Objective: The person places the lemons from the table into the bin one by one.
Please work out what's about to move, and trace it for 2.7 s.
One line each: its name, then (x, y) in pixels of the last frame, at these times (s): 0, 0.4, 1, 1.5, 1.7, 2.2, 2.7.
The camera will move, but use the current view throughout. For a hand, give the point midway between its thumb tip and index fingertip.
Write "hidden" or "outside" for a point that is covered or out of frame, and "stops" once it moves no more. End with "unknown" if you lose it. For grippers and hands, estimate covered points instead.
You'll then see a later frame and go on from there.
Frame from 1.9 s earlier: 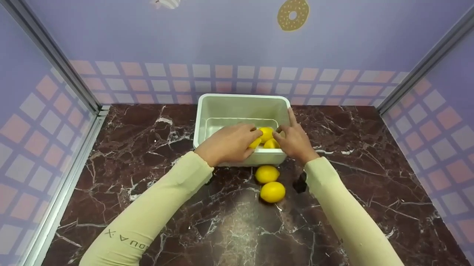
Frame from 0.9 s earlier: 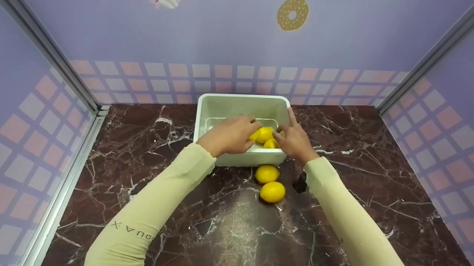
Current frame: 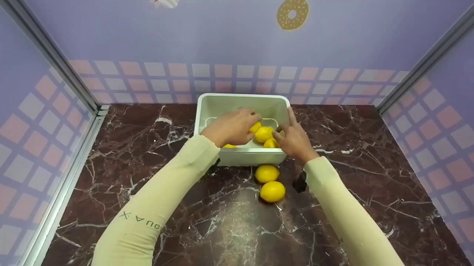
yellow lemon: (252, 126) (252, 123) (251, 119) (249, 115) (249, 114) (251, 114) (244, 138)
left hand: (253, 125) (254, 122) (253, 119) (251, 116) (251, 115) (253, 115) (256, 111)

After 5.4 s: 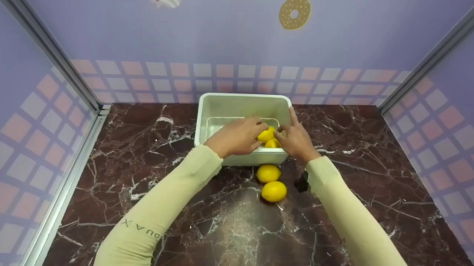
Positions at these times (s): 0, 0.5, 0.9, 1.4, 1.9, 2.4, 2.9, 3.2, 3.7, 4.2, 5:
left hand: (260, 133) (260, 141) (260, 144) (263, 147) (262, 151) (265, 154) (265, 158) (268, 160) (270, 166) (272, 173) (276, 179)

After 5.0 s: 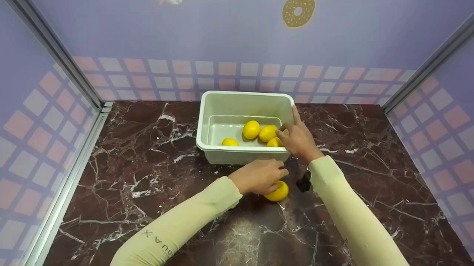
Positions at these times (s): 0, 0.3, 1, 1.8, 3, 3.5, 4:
yellow lemon: (276, 191) (276, 191) (276, 191) (276, 191) (267, 195) (259, 196) (254, 199)
left hand: (278, 178) (279, 178) (281, 181) (280, 183) (270, 189) (262, 189) (257, 193)

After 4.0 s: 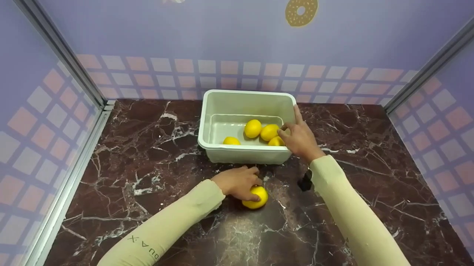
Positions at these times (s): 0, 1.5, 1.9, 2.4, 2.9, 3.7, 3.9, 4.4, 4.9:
yellow lemon: hidden (240, 182) (239, 182) (238, 179) (238, 177) (239, 175) (240, 174) (242, 171) (244, 169)
left hand: (258, 191) (245, 181) (243, 180) (243, 178) (242, 177) (243, 175) (243, 174) (245, 174) (247, 172)

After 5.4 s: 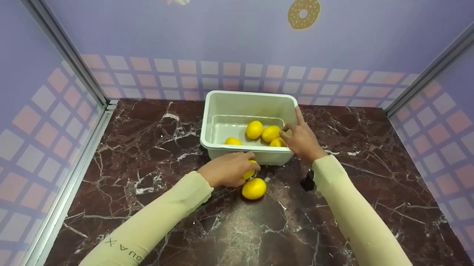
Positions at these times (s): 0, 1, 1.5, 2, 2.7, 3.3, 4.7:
yellow lemon: (247, 170) (249, 169) (256, 166) (256, 163) (256, 152) (251, 143) (252, 131)
left hand: (249, 173) (252, 173) (258, 170) (260, 166) (260, 155) (258, 144) (253, 134)

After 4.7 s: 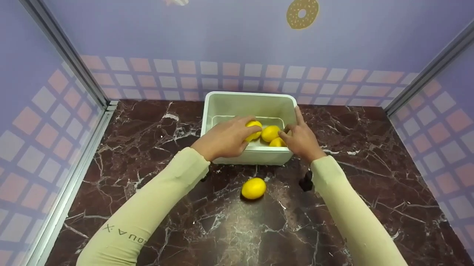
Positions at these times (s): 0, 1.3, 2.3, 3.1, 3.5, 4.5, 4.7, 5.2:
yellow lemon: (251, 131) (244, 125) (240, 121) (238, 117) (233, 114) (235, 113) (234, 128) (234, 128)
left hand: (252, 133) (248, 125) (244, 123) (242, 116) (237, 113) (239, 110) (238, 110) (237, 114)

